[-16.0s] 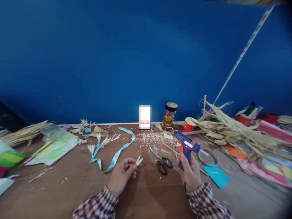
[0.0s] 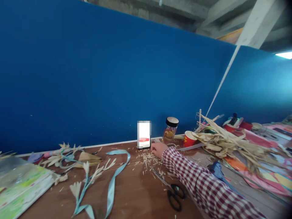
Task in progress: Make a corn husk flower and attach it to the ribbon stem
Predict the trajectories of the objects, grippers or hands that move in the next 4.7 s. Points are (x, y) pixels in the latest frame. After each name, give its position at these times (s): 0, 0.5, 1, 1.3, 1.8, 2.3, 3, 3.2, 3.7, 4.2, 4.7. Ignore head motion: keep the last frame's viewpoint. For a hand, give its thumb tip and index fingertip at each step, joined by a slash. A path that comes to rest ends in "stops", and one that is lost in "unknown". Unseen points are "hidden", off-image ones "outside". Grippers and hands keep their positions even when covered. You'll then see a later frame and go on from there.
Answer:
small corn husk petal cluster: hidden hidden outside (140, 206) (149, 208) (144, 201) (144, 199) (141, 198) (146, 199) stops
thin corn husk strip: hidden hidden hidden (158, 211) (156, 212) (150, 208) (151, 209) (151, 214) hidden hidden hidden
right hand: (151, 151)/(152, 151) (157, 147)/(157, 150) (166, 166)/(166, 170) (167, 199)/(166, 200) (163, 198)/(162, 199) (153, 207)/(149, 201) (153, 195)/(154, 199) (154, 199)/(154, 203) (150, 207)/(150, 210) (148, 211)/(150, 208) (149, 207)/(149, 206)

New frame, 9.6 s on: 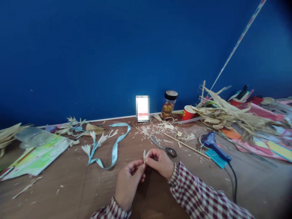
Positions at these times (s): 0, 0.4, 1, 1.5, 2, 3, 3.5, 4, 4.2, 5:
small corn husk petal cluster: (145, 156) (144, 157) (144, 157) (143, 156) (145, 155) (139, 153) (139, 153) (139, 154) (142, 154) (148, 148)
left hand: (146, 165)/(145, 162) (145, 164)/(146, 165) (144, 164)/(145, 165) (144, 163)/(144, 165) (146, 165)/(146, 166) (140, 161)/(141, 162) (143, 163)/(142, 162) (142, 163)/(142, 164) (144, 163)/(144, 165) (137, 159)/(136, 155)
right hand: (144, 160)/(147, 162) (144, 160)/(146, 163) (145, 159)/(147, 163) (143, 162)/(144, 163) (144, 160)/(147, 163) (153, 153)/(147, 159) unknown

